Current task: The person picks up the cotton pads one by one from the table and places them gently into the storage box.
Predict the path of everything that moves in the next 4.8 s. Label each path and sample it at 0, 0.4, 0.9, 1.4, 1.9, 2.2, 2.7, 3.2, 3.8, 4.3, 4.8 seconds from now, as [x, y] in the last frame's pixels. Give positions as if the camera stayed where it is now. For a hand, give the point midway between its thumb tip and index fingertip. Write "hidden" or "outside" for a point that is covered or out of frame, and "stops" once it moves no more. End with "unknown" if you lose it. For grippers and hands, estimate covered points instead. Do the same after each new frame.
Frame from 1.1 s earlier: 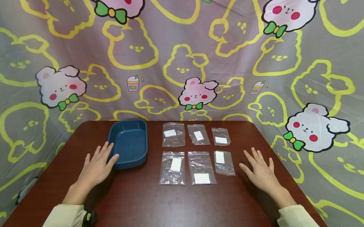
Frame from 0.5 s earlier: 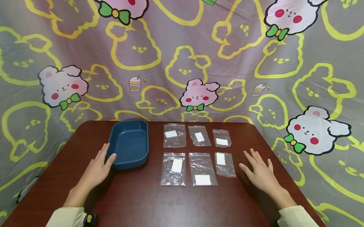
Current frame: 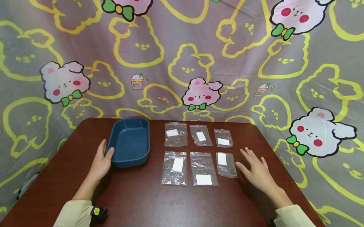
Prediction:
right hand: [239, 157] [237, 157] [225, 156] [210, 158] [200, 162] [200, 163] [199, 166] [198, 168] stops

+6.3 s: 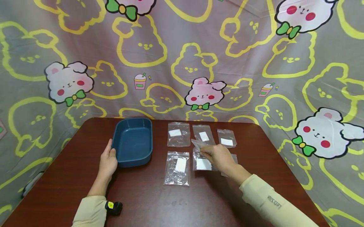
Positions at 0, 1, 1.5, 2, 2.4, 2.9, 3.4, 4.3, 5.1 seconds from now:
clear zip bag with white cotton pad: [202, 156] [193, 148] [179, 147] [165, 145] [155, 145] [138, 144] [133, 142] [133, 143] [135, 147]
right hand: [199, 153] [190, 146] [177, 145] [162, 144] [152, 144] [137, 143] [131, 142] [129, 142] [133, 143]

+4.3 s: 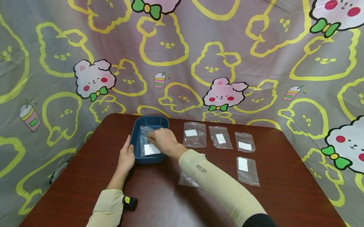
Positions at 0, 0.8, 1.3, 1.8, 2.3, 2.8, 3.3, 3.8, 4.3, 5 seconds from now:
right hand: [147, 140] [150, 141] [167, 146] [197, 156] [224, 163] [240, 168] [243, 170] stops

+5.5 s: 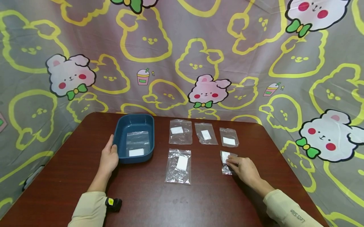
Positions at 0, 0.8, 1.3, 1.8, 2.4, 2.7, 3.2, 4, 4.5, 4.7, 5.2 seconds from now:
small clear zip bag with white cotton pad: [228, 163] [224, 155] [219, 152] [210, 151] [195, 146] [189, 145] [174, 145] [156, 142] [145, 141] [142, 141] [138, 141]
right hand: [227, 163] [223, 154] [217, 152] [207, 150] [193, 145] [186, 146] [172, 145] [153, 143] [143, 142] [140, 141] [136, 141]

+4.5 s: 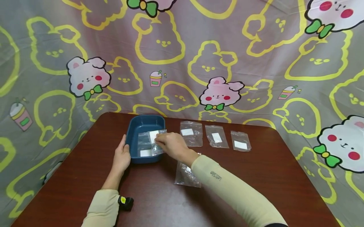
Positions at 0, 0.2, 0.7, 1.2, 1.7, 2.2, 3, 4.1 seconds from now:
small clear zip bag with white cotton pad: [157, 142] [154, 142] [150, 142] [150, 142] [150, 146] stops
right hand: [154, 143] [151, 142] [147, 141] [147, 142] [147, 141] [155, 143] [186, 154] [193, 165]

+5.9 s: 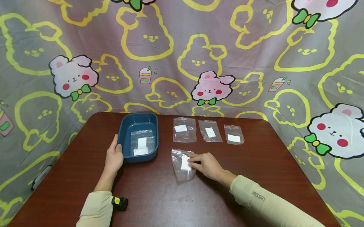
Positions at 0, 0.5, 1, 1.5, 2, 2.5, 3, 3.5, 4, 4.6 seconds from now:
crinkled clear zip bag with white cotton pad: [184, 165] [183, 166] [184, 165] [184, 161] [180, 152] [175, 145] [169, 142] [155, 140] [141, 138] [135, 138]
right hand: [188, 164] [188, 164] [188, 163] [188, 159] [184, 151] [179, 144] [173, 141] [160, 139] [146, 136] [140, 135]

